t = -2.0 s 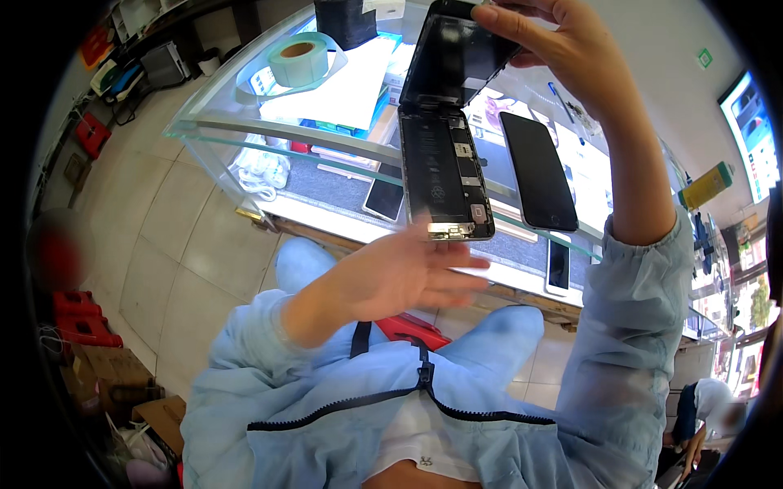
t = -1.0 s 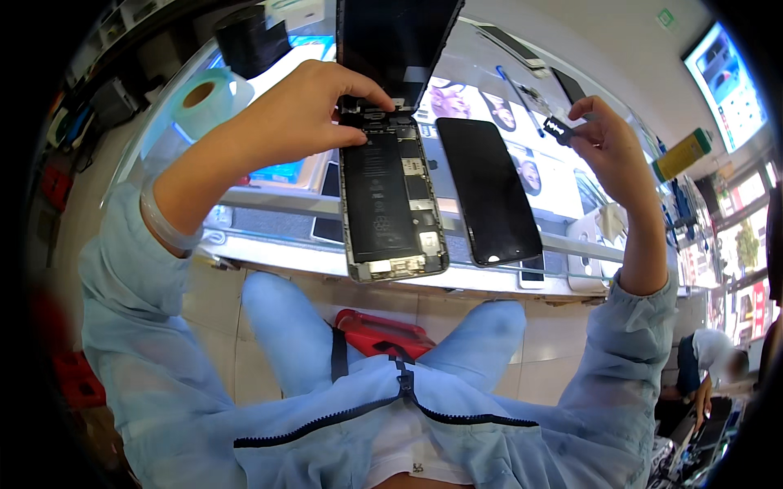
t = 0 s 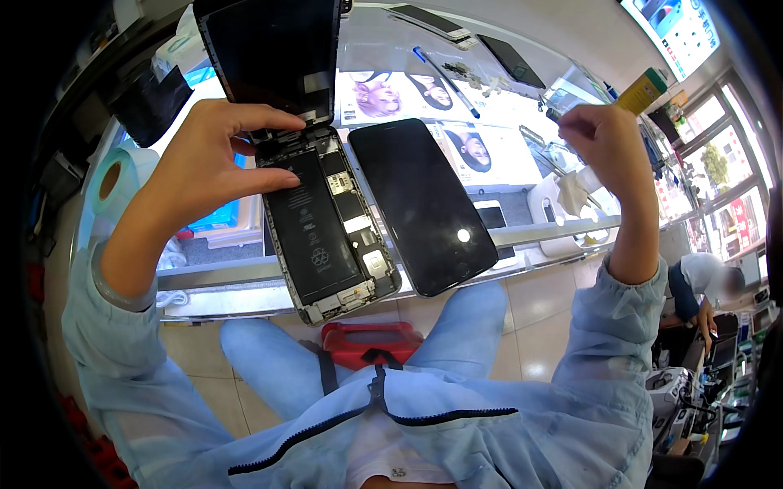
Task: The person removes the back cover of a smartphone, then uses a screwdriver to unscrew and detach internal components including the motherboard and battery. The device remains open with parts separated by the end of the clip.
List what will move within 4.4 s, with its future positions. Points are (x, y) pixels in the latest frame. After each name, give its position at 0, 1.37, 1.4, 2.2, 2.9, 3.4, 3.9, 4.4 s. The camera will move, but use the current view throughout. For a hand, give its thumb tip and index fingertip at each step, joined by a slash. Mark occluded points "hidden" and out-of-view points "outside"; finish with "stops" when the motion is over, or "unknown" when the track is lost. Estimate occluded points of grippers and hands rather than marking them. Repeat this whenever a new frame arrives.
opened smartphone with raised screen: (316, 193) (302, 197) (303, 197) (295, 203) (304, 203) (305, 205) stops
silver precision screwdriver: hidden hidden hidden (505, 103) (322, 80) (321, 79) (287, 80) (287, 78)
left hand: (287, 180)/(301, 129) (272, 175)/(287, 128) (271, 176)/(286, 128) (253, 172)/(275, 139) (274, 173)/(292, 137) (270, 174)/(291, 135) (270, 177)/(283, 135) (269, 180)/(284, 136)
right hand: (566, 129)/(563, 125) (609, 161)/(610, 150) (615, 159)/(616, 150) (535, 119)/(614, 16) (320, 110)/outside (319, 106)/outside (304, 108)/outside (315, 102)/outside

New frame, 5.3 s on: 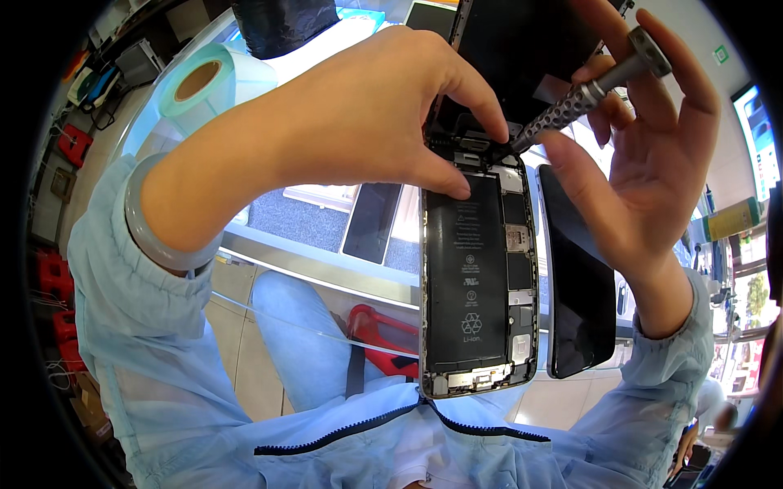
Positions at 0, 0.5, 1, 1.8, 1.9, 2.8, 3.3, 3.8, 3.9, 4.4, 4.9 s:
silver precision screwdriver: (577, 100) (618, 94) (576, 95) (590, 103) (588, 103) (571, 101) (569, 102) (573, 103) (571, 106) (574, 106) (609, 103)
right hand: (564, 124)/(636, 16) (590, 116)/(694, 19) (543, 118)/(650, 1) (574, 128)/(659, 10) (557, 124)/(649, 7) (558, 139)/(626, 13) (541, 139)/outside (553, 151)/(644, 3) (541, 142)/outside (547, 153)/(643, 1) (563, 141)/(675, 8)

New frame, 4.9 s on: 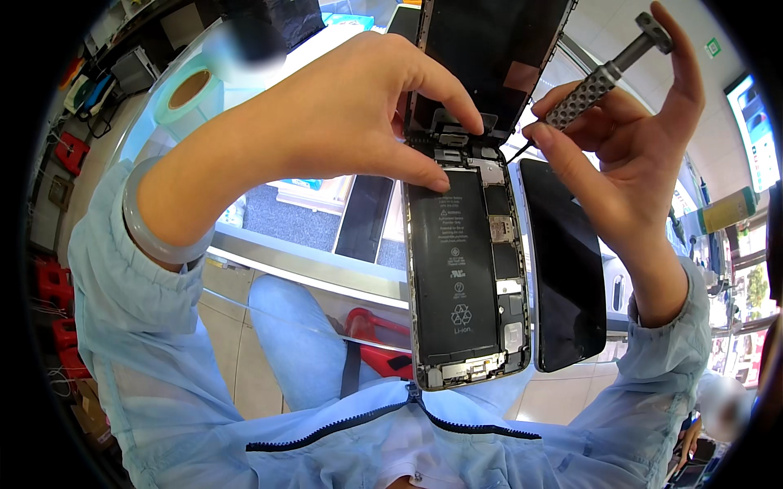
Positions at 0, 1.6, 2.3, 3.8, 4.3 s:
opened smartphone with raised screen: (465, 229) hidden (463, 228) (457, 230) (472, 247)
silver precision screwdriver: (586, 93) (556, 105) (584, 107) (676, 97) (586, 152)
right hand: (541, 133)/outside (532, 143)/outside (544, 156)/(628, 10) (659, 96)/(652, 93) (531, 184)/(652, 65)

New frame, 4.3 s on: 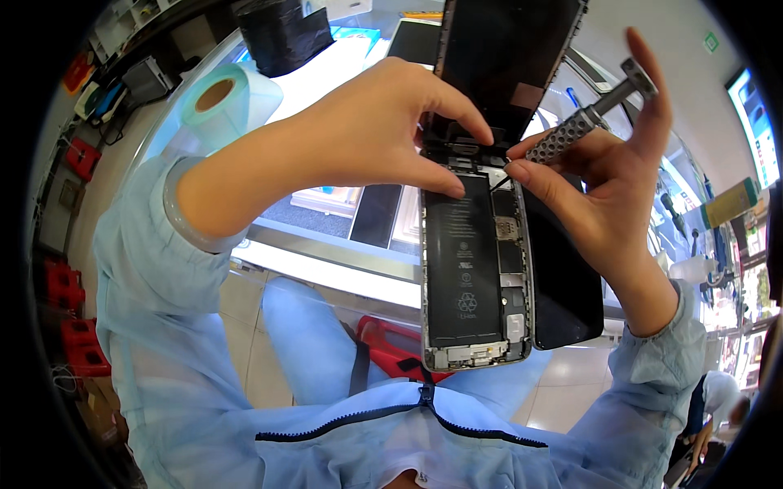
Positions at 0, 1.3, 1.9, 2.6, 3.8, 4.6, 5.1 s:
silver precision screwdriver: (569, 132) (548, 109) (551, 118) (570, 112) (560, 113) (566, 117) (566, 117)
right hand: (522, 166)/(623, 47) (512, 153)/(584, 11) (532, 151)/(595, 34) (538, 154)/(621, 37) (519, 146)/(593, 11) (547, 157)/(598, 21) (542, 154)/(605, 27)

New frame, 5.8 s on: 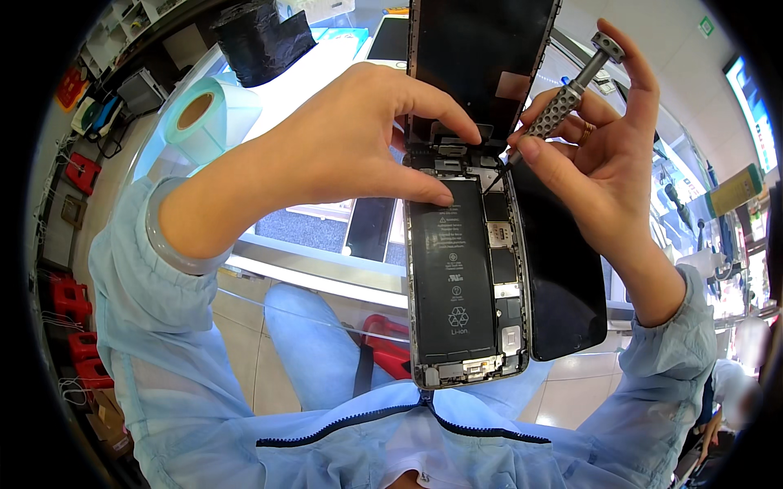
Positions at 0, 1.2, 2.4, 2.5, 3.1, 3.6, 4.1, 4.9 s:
silver precision screwdriver: (557, 112) (651, 79) (569, 112) (569, 112) (558, 112) (561, 106) (558, 107) (563, 113)
left hand: (432, 195)/(467, 141) (421, 196)/(455, 136) (435, 201)/(470, 147) (435, 201)/(470, 146) (429, 199)/(466, 146) (430, 201)/(468, 146) (424, 157)/(467, 143) (427, 152)/(472, 144)
right hand: (528, 141)/(596, 27) (638, 78)/(633, 74) (539, 140)/(623, 39) (538, 138)/(626, 37) (528, 145)/(618, 36) (546, 142)/(613, 22) (526, 130)/(618, 10) (557, 146)/(627, 28)

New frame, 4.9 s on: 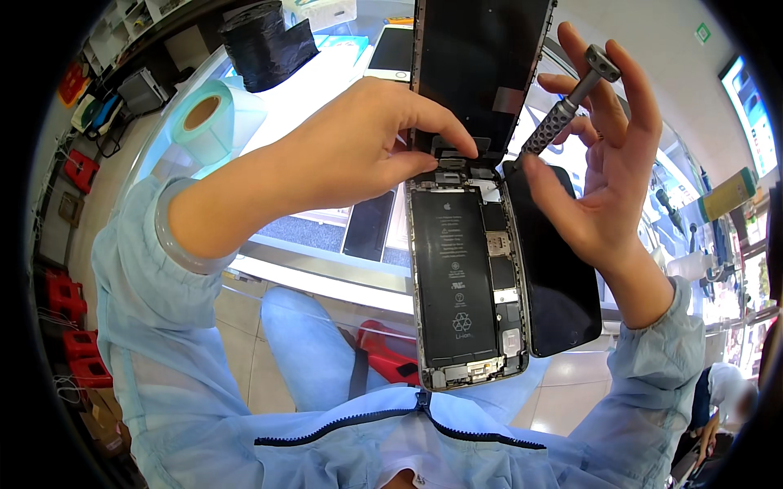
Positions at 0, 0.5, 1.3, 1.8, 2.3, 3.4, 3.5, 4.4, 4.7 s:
silver precision screwdriver: (553, 123) (593, 109) (561, 227) (548, 214) (547, 211) (627, 119) (663, 116) (580, 225) (583, 228)
right hand: (548, 154)/(615, 42) (564, 133)/(640, 38) (502, 214)/(505, 179) (496, 206)/(496, 177) (498, 199)/(501, 179) (609, 111)/(610, 108) (629, 91)/(617, 93) (532, 259)/(662, 97) (538, 262)/(659, 92)

